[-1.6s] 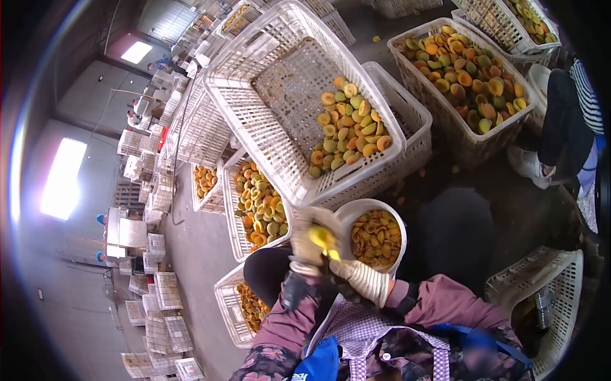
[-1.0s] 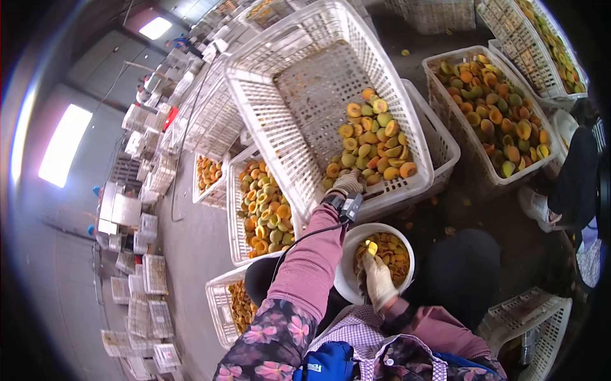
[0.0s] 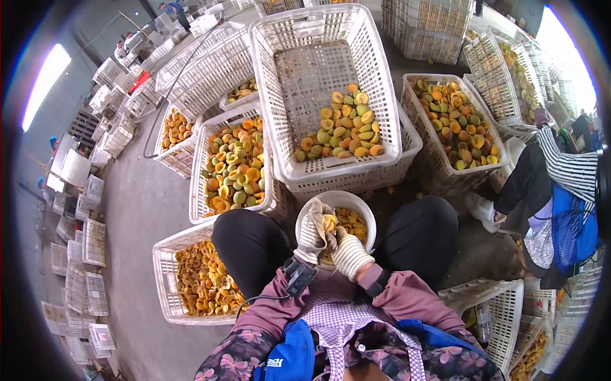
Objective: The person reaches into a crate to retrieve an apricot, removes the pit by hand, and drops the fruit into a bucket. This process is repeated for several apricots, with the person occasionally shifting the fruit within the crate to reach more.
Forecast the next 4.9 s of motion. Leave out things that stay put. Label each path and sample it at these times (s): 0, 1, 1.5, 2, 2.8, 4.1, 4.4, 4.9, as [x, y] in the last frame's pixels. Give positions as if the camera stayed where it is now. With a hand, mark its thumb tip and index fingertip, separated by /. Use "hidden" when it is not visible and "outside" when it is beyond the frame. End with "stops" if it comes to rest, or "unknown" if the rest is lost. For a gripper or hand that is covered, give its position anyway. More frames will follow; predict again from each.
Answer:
small metal pitting knife: [335, 231] [337, 242] [341, 232] [335, 226] [333, 213] [343, 205] [339, 209] [332, 218]
orange apricot half: [328, 224] [334, 227] [346, 218] [340, 212] hidden hidden hidden hidden
yellow apricot half: hidden hidden hidden hidden hidden [344, 191] [342, 197] [337, 205]
left hand: [316, 202]/[330, 215] [333, 207]/[339, 207] [335, 193]/[345, 208] [340, 184]/[346, 200] [304, 121]/[313, 117] [331, 176]/[345, 186] [330, 180]/[339, 189] [341, 185]/[341, 202]
right hand: [327, 236]/[333, 233] [333, 248]/[329, 240] [339, 235]/[334, 236] [333, 229]/[325, 234] [330, 217]/[328, 229] [340, 207]/[332, 208] [336, 207]/[325, 213] [335, 214]/[328, 231]

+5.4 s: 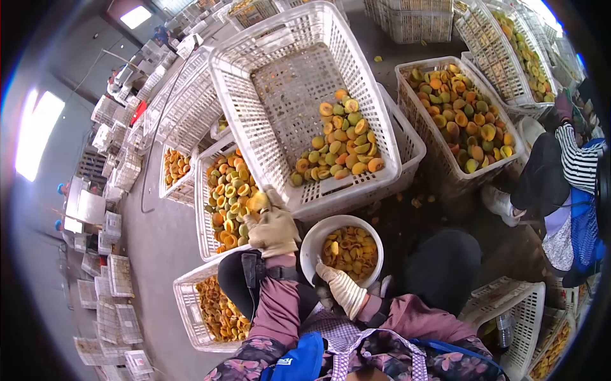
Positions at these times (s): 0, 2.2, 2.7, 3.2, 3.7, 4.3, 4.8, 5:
small metal pitting knife: [319, 262] hidden hidden [325, 249] [329, 249] [322, 270] [329, 259] [331, 244]
yellow-green apricot half: hidden hidden hidden [324, 239] [329, 240] [321, 264] [235, 213] hidden
left hand: [251, 210]/[264, 194] [269, 184]/[279, 170] [328, 179]/[328, 171] [313, 234]/[325, 230] [319, 234]/[331, 232] [304, 238]/[327, 257] [267, 187]/[281, 180] [343, 172]/[346, 169]
right hand: [321, 261]/[318, 282] [329, 253]/[323, 276] [331, 243]/[324, 254] [326, 255]/[325, 248] [327, 251]/[320, 251] [316, 272]/[310, 273] [327, 258]/[323, 273] [328, 248]/[324, 260]

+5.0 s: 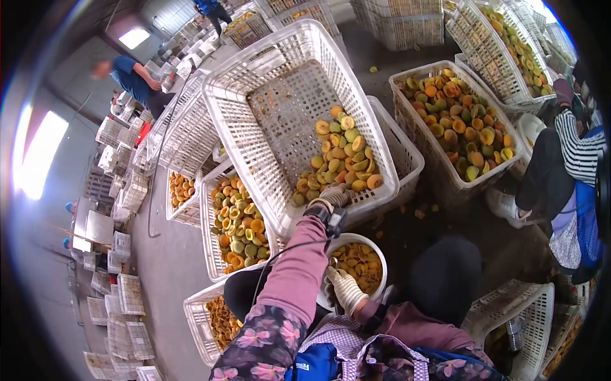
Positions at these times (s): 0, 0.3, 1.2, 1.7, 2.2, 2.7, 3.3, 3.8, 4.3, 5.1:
small metal pitting knife: [332, 264] [342, 245] [332, 268] [332, 269] [332, 270] [324, 285] [332, 267] [340, 248] [334, 264] [323, 288]
orange apricot half: hidden hidden hidden [312, 184] [328, 265] [329, 282] hidden hidden hidden hidden
green-skinned apricot half: hidden hidden hidden hidden hidden hidden hidden [333, 229] [327, 262] [319, 281]
left hand: [343, 190]/[345, 187] [331, 218]/[337, 213] [298, 180]/[295, 171] [321, 194]/[311, 180] [308, 249]/[324, 253] [327, 263]/[332, 270] [300, 186]/[307, 179] [324, 221]/[329, 212] [307, 243]/[330, 250] [299, 253]/[314, 271]
right hand: [329, 268]/[326, 279] [339, 253]/[335, 251] [331, 269]/[328, 288] [330, 263]/[326, 269] [330, 272]/[332, 267] [320, 290]/[315, 293] [332, 267]/[327, 285] [339, 256]/[332, 261] [330, 272]/[330, 265] [322, 293]/[320, 299]

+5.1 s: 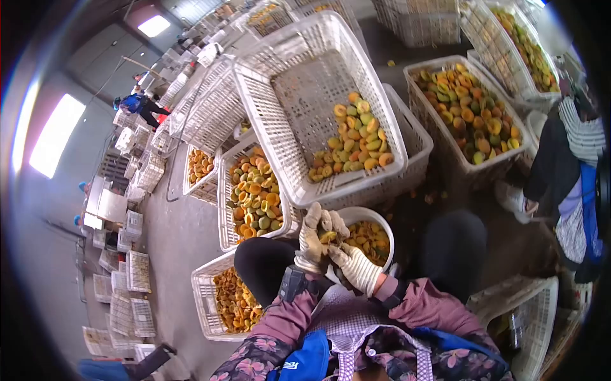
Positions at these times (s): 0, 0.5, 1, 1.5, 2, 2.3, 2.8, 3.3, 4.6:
small metal pitting knife: [331, 246] [335, 247] [339, 249] [332, 252] [326, 256] [344, 246] [345, 242] [345, 237] hidden
green-skinned apricot half: [328, 237] hidden hidden hidden [323, 242] [253, 207] hidden hidden hidden
left hand: [312, 208]/[325, 227] [335, 207]/[340, 201] [346, 217]/[351, 218] [360, 236]/[348, 244] [310, 208]/[314, 228] [271, 185]/[282, 185] [357, 172]/[358, 166] [329, 201]/[344, 215] [283, 166]/[292, 157]
right hand: [330, 250]/[328, 258] [345, 240]/[344, 236] [333, 250]/[330, 254] [328, 260]/[326, 263] [320, 260]/[320, 260] [341, 248]/[338, 255] [348, 230]/[348, 232] [339, 240]/[342, 239] [342, 235]/[336, 250]

